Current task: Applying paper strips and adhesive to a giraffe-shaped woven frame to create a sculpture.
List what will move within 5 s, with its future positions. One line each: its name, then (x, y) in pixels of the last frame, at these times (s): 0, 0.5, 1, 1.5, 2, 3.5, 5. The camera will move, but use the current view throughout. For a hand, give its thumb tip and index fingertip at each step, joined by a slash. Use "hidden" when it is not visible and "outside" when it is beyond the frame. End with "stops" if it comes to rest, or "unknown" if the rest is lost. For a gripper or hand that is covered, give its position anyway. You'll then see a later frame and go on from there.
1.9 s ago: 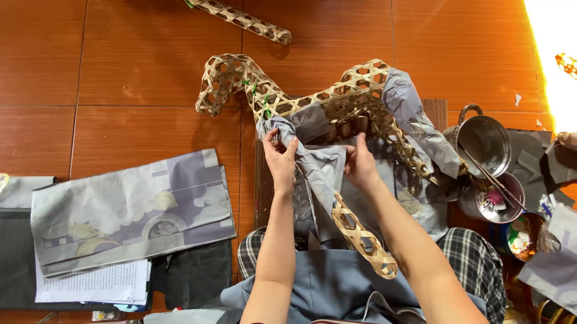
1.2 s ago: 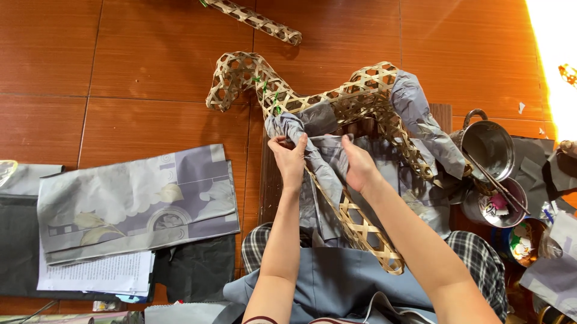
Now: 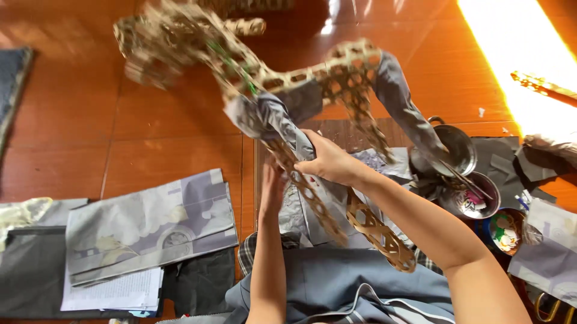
woven bamboo giraffe frame: (293, 88) (280, 58) (249, 102) (263, 115) (266, 109) stops
grey paper sheet: (298, 144) (384, 117) (303, 162) hidden hidden hidden hidden
grey paper sheet: hidden (340, 206) (340, 206) (355, 186) (355, 191) (351, 182) (356, 182)
wooden glue stick: (464, 178) (464, 178) (464, 178) (464, 178) (464, 178) (438, 163) (449, 165)
wooden glue stick: (462, 180) (462, 180) (462, 180) (462, 180) (462, 180) (439, 163) (452, 166)
left hand: (270, 163)/(275, 149) (333, 254)/(329, 197) (303, 177)/(286, 161) (300, 195)/(297, 193) (319, 217)/(317, 216) (325, 209)/(322, 206) (336, 213)/(336, 205)
right hand: (296, 171)/(292, 135) (366, 124)/(376, 118) (345, 207)/(357, 197) (360, 193)/(365, 188) (363, 190)/(360, 191) (430, 187)/(431, 179) (437, 188)/(437, 181)

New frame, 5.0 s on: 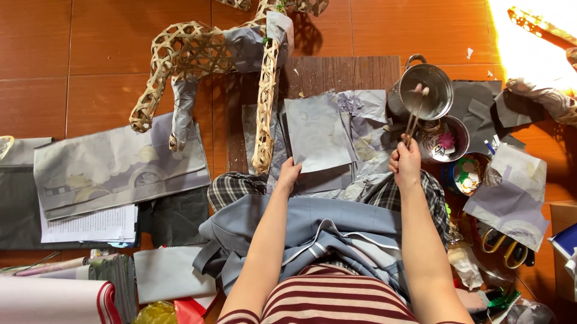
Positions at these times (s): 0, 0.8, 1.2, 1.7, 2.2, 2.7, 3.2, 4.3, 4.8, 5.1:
grey paper sheet: (317, 133) (318, 134) (318, 136) (309, 147) (307, 147) (294, 146) (308, 137) stops
wooden glue stick: (413, 117) (336, 146) (307, 161) (324, 162) (338, 162) (295, 131) (340, 170) (349, 166) (340, 133) (359, 129)
wooden glue stick: (418, 119) (333, 149) (302, 163) (320, 165) (337, 166) (294, 134) (338, 173) (347, 169) (337, 135) (359, 130)
left hand: (303, 165)/(303, 157) (305, 165)/(304, 160) (305, 166)/(303, 163) (295, 167)/(296, 166) (292, 169)/(292, 161) (290, 167)/(288, 162) (292, 164)/(292, 159) (289, 162)/(290, 157) (291, 159)/(291, 156) (289, 156)/(289, 153)
right hand: (400, 141)/(402, 134) (362, 168)/(346, 150) (325, 192)/(316, 172) unknown

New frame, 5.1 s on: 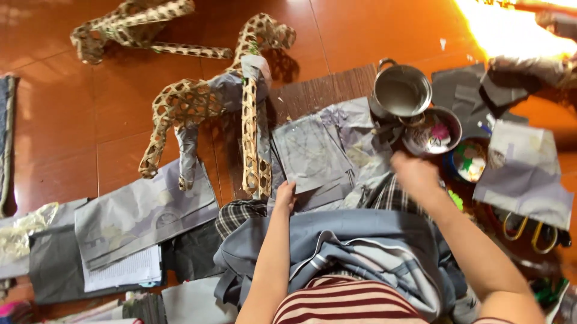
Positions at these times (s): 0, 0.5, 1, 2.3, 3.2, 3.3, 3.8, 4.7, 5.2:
woven bamboo giraffe frame: (216, 93) (216, 93) (216, 93) (202, 117) (233, 122) (235, 124) (233, 128) (229, 122) (223, 126)
grey paper sheet: (311, 155) (280, 151) (277, 178) (301, 233) (254, 143) (255, 142) (253, 145) (260, 149) (261, 138)
wooden glue stick: (354, 138) (382, 119) stops
wooden glue stick: (353, 139) (385, 118) stops
left hand: (297, 177)/(297, 175) (285, 157)/(287, 155) (267, 186)/(278, 184) (239, 149)/(243, 146) (214, 148)/(226, 142) (226, 148)/(230, 147) (232, 152)/(231, 156) (269, 115)/(256, 104) (258, 115)/(245, 98)
right hand: (397, 166)/(399, 164) (298, 165)/(292, 158) (298, 178)/(294, 171) (349, 205)/(341, 209) (251, 92)/(258, 96) (250, 92)/(257, 96) (249, 99)/(254, 93) (244, 134)/(250, 111) (279, 144)/(260, 145)

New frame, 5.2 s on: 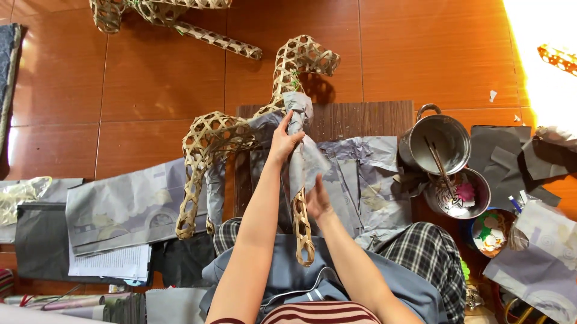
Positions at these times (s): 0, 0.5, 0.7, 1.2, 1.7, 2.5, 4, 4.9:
woven bamboo giraffe frame: (257, 129) (260, 123) (260, 120) (267, 120) (254, 122) (313, 99) (322, 82) (322, 82)
grey paper sheet: hidden hidden hidden hidden hidden (351, 148) (353, 133) (353, 133)
grey paper sheet: (303, 160) (297, 140) (296, 135) (302, 126) (288, 146) (363, 119) (366, 105) (366, 105)
grey paper sheet: (338, 184) (338, 184) (338, 184) (338, 184) (338, 184) (338, 184) (316, 178) (311, 184)
wooden glue stick: (439, 168) (439, 168) (439, 168) (439, 168) (439, 168) (426, 170) (412, 160) (316, 193)
wooden glue stick: (444, 168) (444, 168) (444, 168) (444, 168) (444, 168) (430, 169) (418, 160) (318, 192)
left hand: (305, 134)/(293, 111) (290, 156)/(280, 144) (288, 156)/(278, 148) (321, 138)/(304, 134) (244, 170)/(242, 162) (274, 205)/(270, 195) (299, 202)/(295, 203) (301, 205)/(287, 193)
right hand: (322, 172)/(300, 168) (282, 160)/(286, 141) (280, 163)/(283, 154) (305, 191)/(304, 183) (305, 203)/(299, 195) (414, 188)/(421, 175) (411, 179)/(406, 175) (347, 221)/(337, 202)

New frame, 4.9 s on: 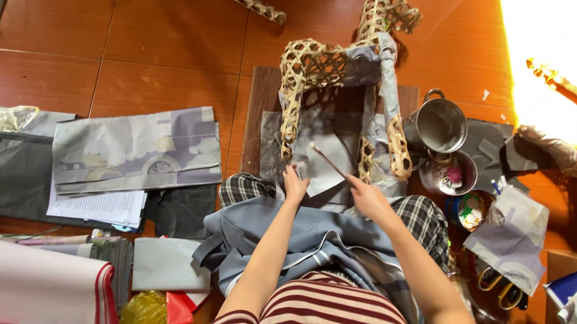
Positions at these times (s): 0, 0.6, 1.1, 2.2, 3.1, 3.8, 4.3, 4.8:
woven bamboo giraffe frame: (347, 65) (347, 65) (347, 65) (347, 65) (347, 65) (347, 65) (347, 65) (332, 65)
grey paper sheet: (369, 115) (369, 115) (369, 115) (369, 115) (369, 115) (369, 115) (369, 115) (357, 117)
grey paper sheet: (389, 90) (389, 90) (389, 90) (389, 90) (389, 90) (389, 90) (389, 90) (373, 86)
grey paper sheet: (320, 160) (322, 156) (332, 154) (351, 161) (329, 239) (298, 201) (355, 179) (348, 250)
wooden glue stick: (332, 164) (319, 186) (332, 185) (453, 149) (429, 157) stops
wooden glue stick: (334, 163) (315, 187) (330, 187) (449, 151) (436, 156) stops
left hand: (307, 179)/(296, 166) (303, 171)/(304, 175) (308, 171)/(302, 172) (316, 171)/(303, 174) (263, 130)/(269, 134) (257, 174)/(247, 164) (278, 189)/(266, 163) (277, 111)/(287, 120)
right hand: (358, 194)/(350, 175) (345, 212)/(331, 195) (353, 210)/(346, 195) (451, 180)/(457, 173) (342, 188)/(333, 185) (344, 176)/(340, 176) (409, 182)/(411, 179) (383, 215)/(375, 208)

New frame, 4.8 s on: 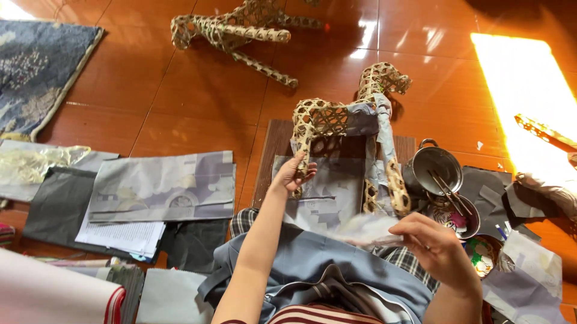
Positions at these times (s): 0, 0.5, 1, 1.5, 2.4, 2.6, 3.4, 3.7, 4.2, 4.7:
woven bamboo giraffe frame: (347, 119) (345, 140) (347, 155) (348, 153) (355, 141) (353, 142) (335, 142) (335, 142) (338, 143) (345, 145)
grey paper sheet: (371, 162) (383, 173) (384, 187) (385, 185) (382, 183) (383, 182) (390, 184) stops
grey paper sheet: (385, 135) (393, 151) (394, 171) (398, 165) (399, 152) (400, 156) (387, 159) (386, 157) (389, 157) (394, 157)
grey paper sheet: (370, 230) (310, 202) (312, 210) (307, 213) (303, 194) (308, 197) (319, 189) (320, 191) stops
wooden glue stick: (445, 193) (445, 193) (445, 193) (445, 193) (445, 193) (445, 193) (449, 187) (454, 192) (449, 186) (352, 210)
left hand: (302, 151)/(310, 160) (274, 182)/(280, 180) (312, 166)/(312, 158) (309, 162)/(300, 146) (319, 182)/(296, 176) (321, 178)/(295, 175) (341, 191)/(316, 183) (339, 189)/(316, 181) (329, 185)/(315, 176) (328, 188)/(320, 184)
right hand: (400, 236)/(392, 228) (319, 155)/(315, 136) (316, 158)/(314, 144) (313, 170)/(318, 168) (300, 172)/(302, 178) (312, 180)/(311, 187) (454, 197)/(455, 200) (448, 215)/(445, 205) (456, 206)/(449, 202) (363, 229)/(357, 217)

